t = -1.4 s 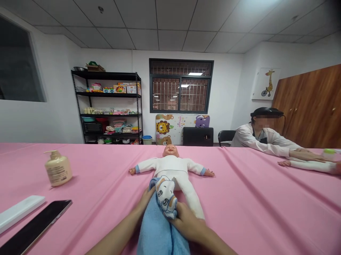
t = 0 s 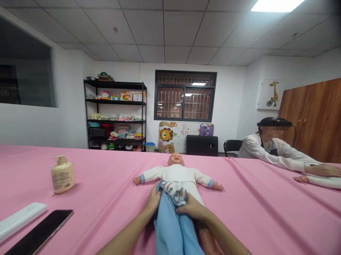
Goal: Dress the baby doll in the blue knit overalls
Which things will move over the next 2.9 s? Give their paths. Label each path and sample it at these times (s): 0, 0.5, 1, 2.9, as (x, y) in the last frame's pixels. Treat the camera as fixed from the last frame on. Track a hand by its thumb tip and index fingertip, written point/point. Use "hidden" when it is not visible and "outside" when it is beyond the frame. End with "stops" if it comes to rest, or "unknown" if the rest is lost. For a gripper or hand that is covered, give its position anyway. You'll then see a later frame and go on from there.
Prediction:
blue knit overalls: (173, 220) (176, 215) (174, 216) (172, 209)
left hand: (165, 188)/(166, 182) (166, 185)/(164, 183) (175, 198)/(172, 193) (186, 208)/(194, 214)

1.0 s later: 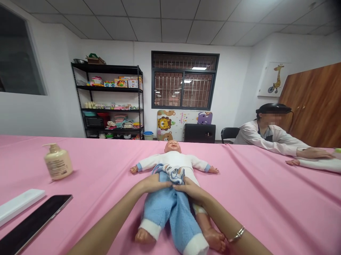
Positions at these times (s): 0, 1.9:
left hand: (171, 182)/(169, 178) (181, 191)/(189, 196)
right hand: (173, 187)/(169, 177) (185, 167)/(185, 153)

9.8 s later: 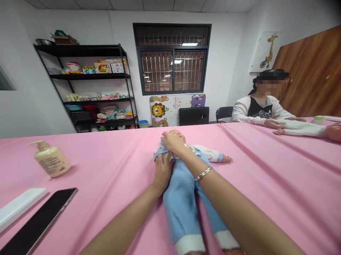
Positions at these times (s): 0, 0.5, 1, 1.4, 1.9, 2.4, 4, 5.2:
blue knit overalls: (184, 186) (188, 182) (183, 180) (180, 178) (184, 176) (182, 178) (194, 181) (186, 185)
left hand: (172, 161)/(170, 152) (169, 157)/(169, 153) (140, 141)/(140, 144) (135, 149)/(134, 150) (137, 156)/(139, 151) (166, 155)/(165, 153) (202, 160)/(203, 158) (193, 150)/(193, 137)

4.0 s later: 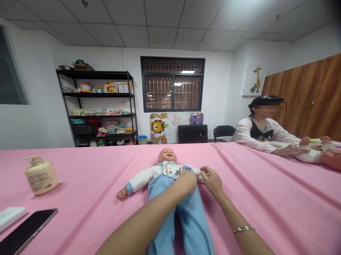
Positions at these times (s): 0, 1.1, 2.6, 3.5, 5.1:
baby doll in white top with blue cuffs: (172, 178) (165, 184) (170, 182) (171, 182) (167, 181)
blue knit overalls: (181, 207) (171, 211) (176, 209) (173, 208) (170, 207)
left hand: (191, 183)/(193, 181) (180, 172)/(180, 158) (191, 190)/(197, 186) (166, 172)/(164, 172) (151, 184)/(147, 189)
right hand: (201, 173)/(200, 172) (190, 178)/(180, 161) (188, 166)/(191, 169) unknown

